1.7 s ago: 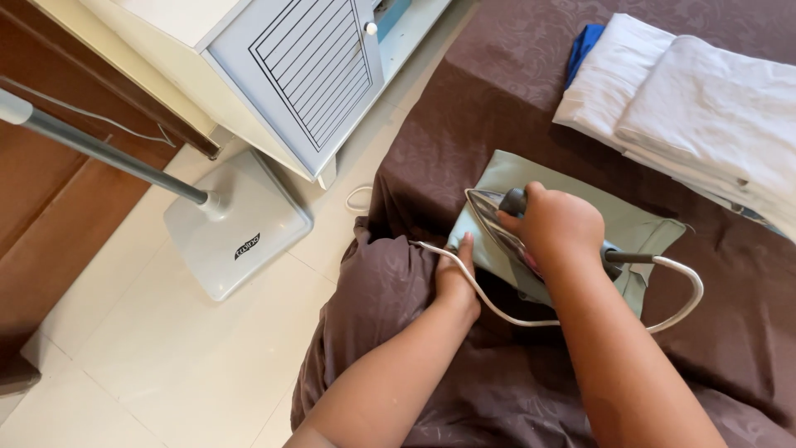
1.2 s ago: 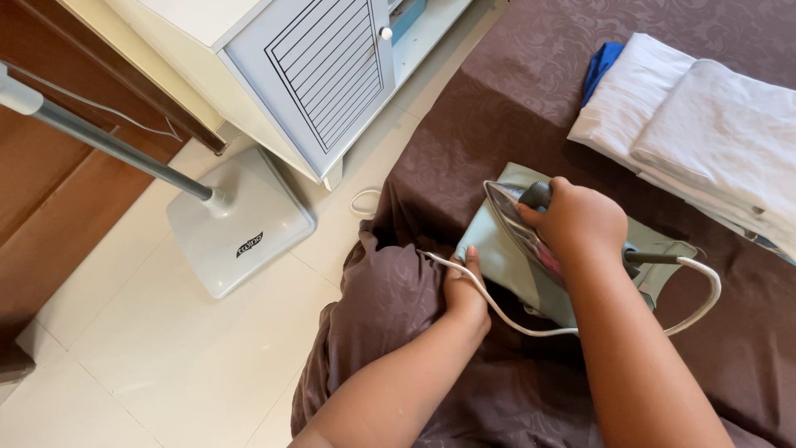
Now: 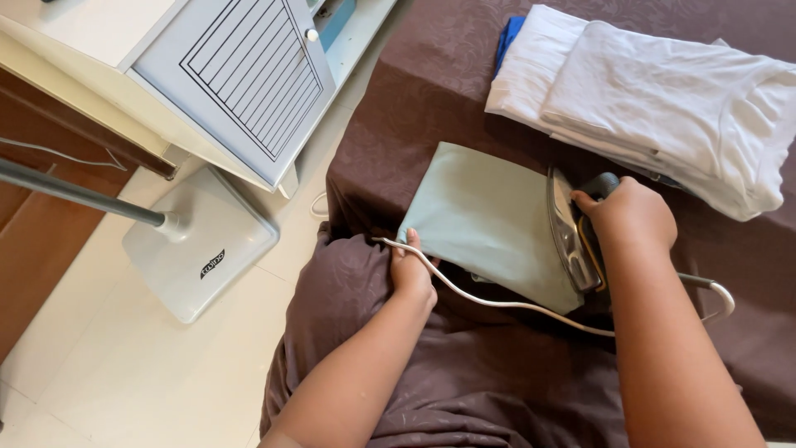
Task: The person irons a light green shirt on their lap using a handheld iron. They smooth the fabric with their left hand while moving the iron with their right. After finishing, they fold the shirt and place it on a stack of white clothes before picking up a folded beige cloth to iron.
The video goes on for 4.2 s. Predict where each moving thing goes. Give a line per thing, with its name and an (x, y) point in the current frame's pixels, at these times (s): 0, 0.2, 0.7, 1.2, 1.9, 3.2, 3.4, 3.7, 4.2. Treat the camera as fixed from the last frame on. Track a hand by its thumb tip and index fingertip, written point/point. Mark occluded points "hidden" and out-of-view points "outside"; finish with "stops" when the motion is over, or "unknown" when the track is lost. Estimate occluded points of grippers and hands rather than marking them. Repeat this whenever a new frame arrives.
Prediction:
gray corded clothes iron: (585, 234) (608, 246) (651, 272) (666, 283) (550, 271) (631, 321) (660, 324) (723, 315) (720, 313)
folded light green shirt: (501, 224) (501, 224) (501, 224) (501, 224) (501, 224) (501, 224) (501, 224) (504, 226) (612, 222)
left hand: (409, 230)/(414, 230) (413, 229)/(420, 227) (472, 254)/(471, 257) (483, 261)/(473, 263) (458, 243)/(484, 255) (473, 330)/(465, 327) (493, 304)/(527, 266) (518, 267)/(546, 258) (596, 247)/(612, 197)
right hand: (574, 192)/(613, 207) (601, 206)/(642, 226) (640, 233)/(682, 250) (650, 255)/(685, 274) (513, 263)/(548, 251) (601, 315)/(635, 313) (641, 305)/(676, 319) (722, 277)/(750, 301) (712, 275)/(736, 298)

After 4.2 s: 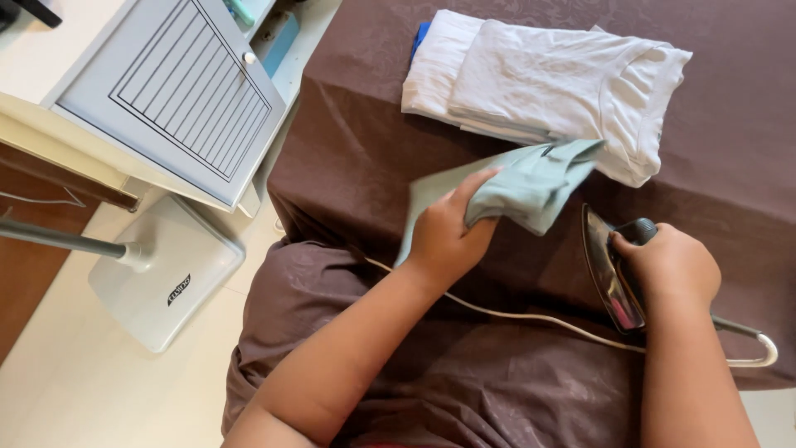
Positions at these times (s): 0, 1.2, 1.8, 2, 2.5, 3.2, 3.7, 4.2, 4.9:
gray corded clothes iron: (626, 270) (547, 241) (408, 228) (394, 219) (381, 199) (393, 190) (404, 192) (422, 194) (487, 222)
folded light green shirt: (498, 193) (429, 211) (419, 200) stops
left hand: (489, 217)/(496, 171) (347, 221)/(354, 220) (335, 212)/(345, 217) (338, 215)/(347, 220) (338, 215)/(348, 219) (336, 213)/(347, 218) (338, 208)/(351, 210) (343, 217)/(340, 216) (338, 209)/(344, 216)
right hand: (613, 236)/(640, 255) (529, 213)/(565, 228) (375, 235)/(399, 208) (358, 215)/(388, 193) (339, 178)/(371, 168) (356, 167)/(391, 159) (376, 165)/(412, 159) (400, 169)/(440, 167) (477, 192)/(519, 199)

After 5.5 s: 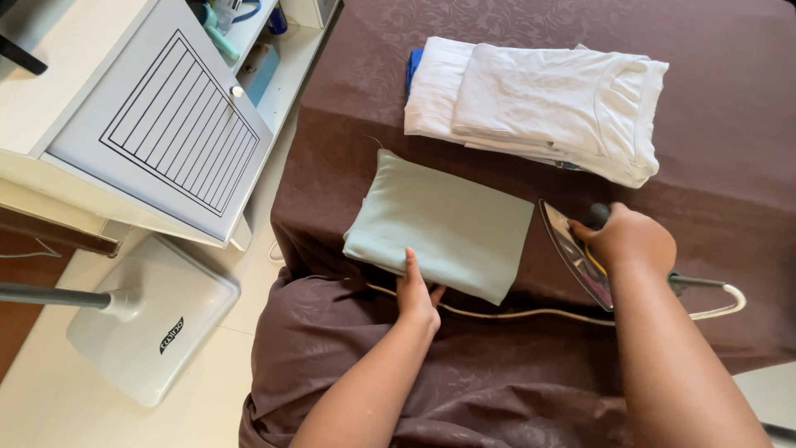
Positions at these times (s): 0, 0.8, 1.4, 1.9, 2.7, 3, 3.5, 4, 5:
gray corded clothes iron: (591, 255) (606, 258) (500, 235) (509, 262) (482, 278) (461, 270) (415, 253) (412, 223) (477, 220)
left hand: (404, 250)/(414, 262) (481, 279)/(488, 295) (470, 283)/(479, 292) (440, 284)/(470, 279) (338, 246)/(373, 251) (331, 249)/(361, 248) (326, 246)/(351, 247) (355, 239)/(332, 234) (350, 241)/(349, 233)
right hand: (570, 222)/(608, 230) (586, 232)/(628, 236) (468, 224)/(497, 211) (479, 252)/(507, 241) (449, 277)/(483, 263) (425, 271)/(457, 256) (383, 265)/(409, 241) (380, 211)/(410, 192) (463, 190)/(498, 185)

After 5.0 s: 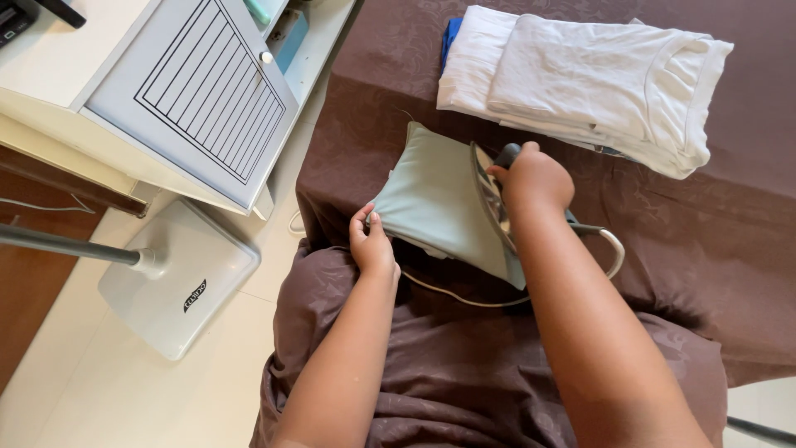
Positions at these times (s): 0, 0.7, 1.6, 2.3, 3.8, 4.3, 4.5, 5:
gray corded clothes iron: (505, 202) (603, 238) (554, 221) (436, 234) (488, 254) (442, 207) (447, 190) (491, 181)
left hand: (373, 215)/(373, 207) (363, 212)/(379, 215) (365, 224)/(378, 222) (369, 227)/(375, 225) (389, 225)/(390, 228) (397, 217)/(388, 229) (396, 220)/(392, 230) (400, 216)/(396, 228)
right hand: (494, 169)/(531, 166) (586, 199)/(633, 206) (537, 215)/(578, 213) (402, 241)/(426, 218) (450, 251)/(483, 242) (411, 200)/(444, 184) (416, 176)/(450, 159) (474, 159)/(511, 151)

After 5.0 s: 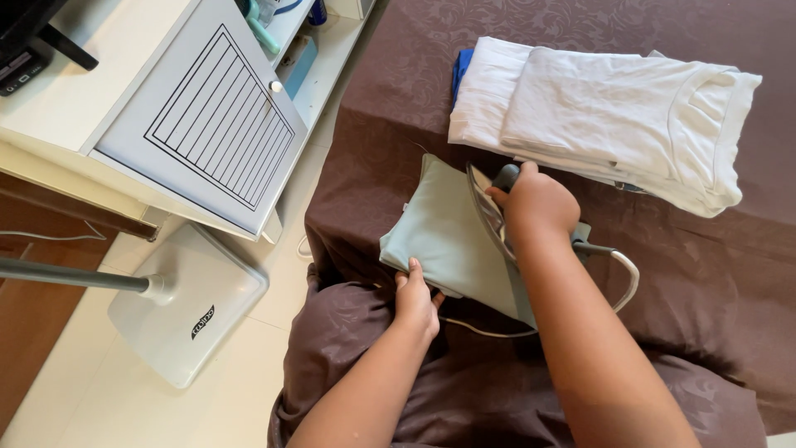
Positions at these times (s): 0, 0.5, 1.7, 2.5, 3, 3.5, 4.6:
gray corded clothes iron: (506, 217) (567, 241) (634, 289) (645, 296) (674, 307) (691, 305) (474, 245)
folded light green shirt: (479, 239) (479, 239) (479, 239) (478, 243) (429, 163) (484, 260) (489, 263)
left hand: (411, 253)/(406, 261) (411, 253)/(407, 259) (405, 263)/(415, 260) (424, 260)/(409, 252) (464, 201)/(444, 172) (517, 315)/(531, 309) (429, 272)/(422, 279)
right hand: (488, 193)/(527, 185) (553, 209)/(598, 207) (619, 248)/(663, 264) (626, 251)/(668, 264) (651, 259)/(688, 270) (665, 260)/(704, 274) (440, 235)/(468, 215)

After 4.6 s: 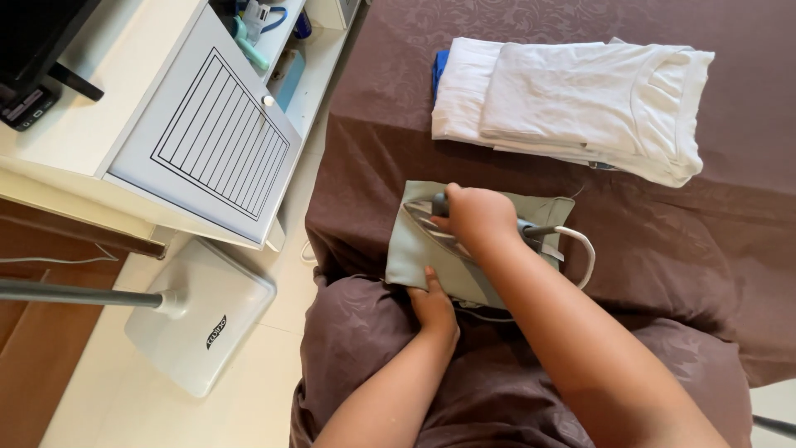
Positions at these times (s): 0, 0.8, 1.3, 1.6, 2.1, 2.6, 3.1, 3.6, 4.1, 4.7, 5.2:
gray corded clothes iron: (464, 228) (706, 266) (790, 271) stops
folded light green shirt: (473, 245) (473, 245) (473, 245) (473, 245) (473, 245) (473, 245) (473, 245) (473, 248) (435, 256) (603, 26) (597, 94)
folded white T-shirt: (592, 105) (592, 105) (592, 105) (598, 99) (613, 90) (601, 183) (586, 251) stops
left hand: (427, 261)/(422, 268) (443, 270)/(429, 290) (473, 208)/(438, 185) (507, 116)/(470, 120) (518, 84)/(521, 84) (490, 209)/(489, 202) (482, 259)/(476, 246) (428, 250)/(421, 265) (367, 230)/(357, 234) (459, 44)/(480, 46) (496, 129)/(500, 130)
right hand: (434, 224)/(458, 203) (667, 239)/(713, 243) (687, 185)/(727, 170) (647, 177)/(698, 134) (711, 136)/(711, 124) (701, 237)/(712, 225) (665, 314)/(670, 286) (509, 305)/(536, 326) (502, 301)/(486, 305) (713, 60)/(709, 42) (692, 152)/(667, 163)

